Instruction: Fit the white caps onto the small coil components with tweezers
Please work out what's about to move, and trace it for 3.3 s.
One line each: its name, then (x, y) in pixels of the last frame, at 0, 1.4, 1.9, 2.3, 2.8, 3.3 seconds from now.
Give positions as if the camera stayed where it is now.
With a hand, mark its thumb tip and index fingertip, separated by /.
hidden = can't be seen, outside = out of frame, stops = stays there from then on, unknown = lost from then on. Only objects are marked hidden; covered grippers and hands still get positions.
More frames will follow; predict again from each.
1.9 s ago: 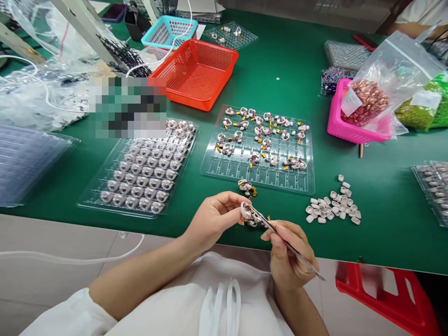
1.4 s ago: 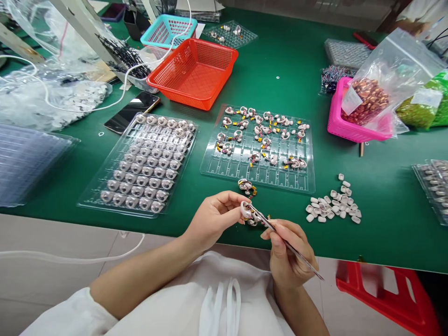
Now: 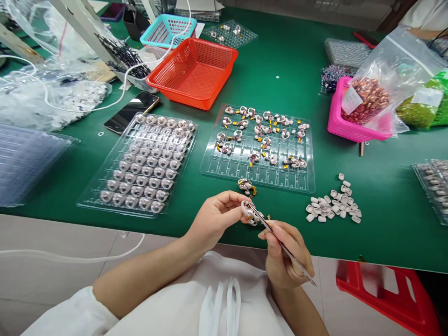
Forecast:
metal tweezers: (282, 245) (292, 234) (293, 231) (294, 226) (289, 219) (284, 220)
white ring-shaped coil component: (248, 210) (248, 213) (250, 216) (251, 218) (252, 218) (253, 221)
left hand: (251, 207)/(250, 204) (256, 211)/(251, 206) (254, 212)/(253, 208) (246, 215)/(252, 212) (245, 215)/(254, 210) (252, 218)/(259, 220)
right hand: (269, 236)/(276, 231) (281, 232)/(282, 223) (280, 227)/(281, 219) (286, 225)/(285, 218) (283, 216)/(279, 213) (286, 218)/(281, 215)

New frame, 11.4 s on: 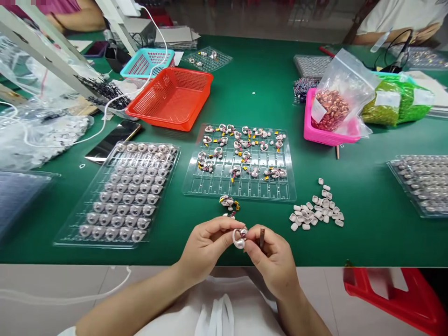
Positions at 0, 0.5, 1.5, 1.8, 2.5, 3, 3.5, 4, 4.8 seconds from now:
metal tweezers: (262, 239) (259, 235) (259, 232) (259, 232) (253, 239) (260, 234) (258, 238) (285, 249) (281, 253)
left hand: (243, 231)/(245, 229) (238, 231)/(241, 227) (236, 232)/(241, 227) (236, 234)/(241, 228) (236, 239)/(245, 234) (236, 245)/(251, 233) (236, 242)/(249, 236) (236, 235)/(237, 233) (235, 233)/(238, 225)
right hand: (246, 241)/(244, 247) (243, 235)/(243, 242) (243, 235)/(240, 237) (242, 234)/(241, 239) (240, 242)/(243, 239) (247, 239)/(248, 235) (244, 242)/(247, 240) (283, 245)/(257, 240) (273, 252)/(270, 243)

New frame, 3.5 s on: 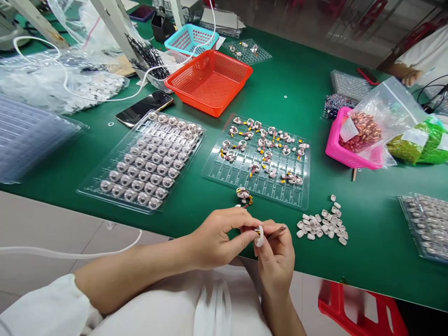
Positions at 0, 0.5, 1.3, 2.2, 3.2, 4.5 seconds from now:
metal tweezers: (274, 234) (305, 250) (299, 252) (299, 251) hidden (286, 253)
white ring-shaped coil component: (259, 236) (251, 227) (252, 226) (252, 227) (254, 234) (264, 243)
left hand: (256, 233)/(269, 231) (256, 226)/(257, 225) (256, 224)/(257, 218) (256, 227)/(257, 222) (258, 236)/(258, 237) (262, 240)/(271, 238)
right hand: (260, 235)/(263, 234) (303, 246)/(278, 235) (289, 251)/(290, 241) (289, 247)/(288, 243) unknown

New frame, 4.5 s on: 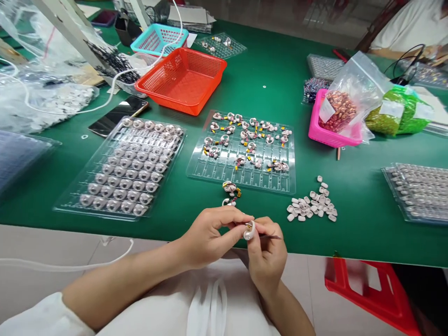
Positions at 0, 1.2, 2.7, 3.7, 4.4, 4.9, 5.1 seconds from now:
metal tweezers: (272, 236) (292, 209) hidden (261, 223) (256, 227) stops
white ring-shaped coil component: (249, 230) (229, 203) (228, 211) (232, 214) (231, 221) stops
small white cap: hidden hidden hidden (241, 216) (240, 221) (237, 225) (235, 223)
left hand: (246, 227)/(255, 224) (235, 202)/(236, 206) (230, 207)/(234, 204) (235, 211)/(237, 212) (233, 216)/(237, 218) (233, 217)/(238, 218) (230, 218)/(238, 218)
right hand: (250, 231)/(251, 230) (288, 206)/(286, 204) (234, 229)/(229, 213) (245, 222)/(244, 216) (240, 228)/(242, 222) (240, 230)/(240, 224) (238, 227)/(237, 222)

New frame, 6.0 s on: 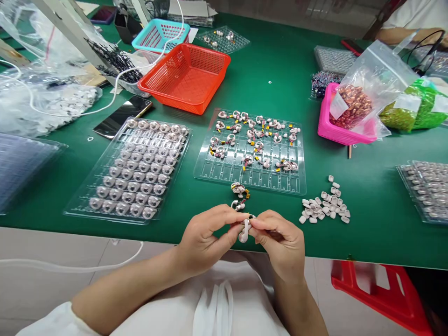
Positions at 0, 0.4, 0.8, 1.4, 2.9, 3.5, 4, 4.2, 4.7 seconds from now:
metal tweezers: (273, 232) (274, 232) (274, 229) (268, 224) hidden (281, 250) (257, 235) (255, 235) hidden
white ring-shaped coil component: (244, 231) (244, 230) (247, 232) (247, 231) (247, 246) (258, 247) (241, 233) (245, 228) (241, 233)
left hand: (242, 225)/(256, 218) (241, 226)/(255, 218) (240, 228)/(256, 220) (235, 228)/(258, 219) (244, 246)/(243, 222) (255, 259)/(264, 223) (246, 250)/(251, 225) (239, 230)/(244, 229) (246, 228)/(238, 233)
right hand: (249, 231)/(252, 226) (250, 231)/(252, 226) (250, 230)/(251, 226) (249, 230)/(246, 223) (241, 247)/(234, 235) (251, 249)/(245, 248) (243, 232)/(240, 231) (246, 230)/(241, 221) (242, 235)/(236, 220)

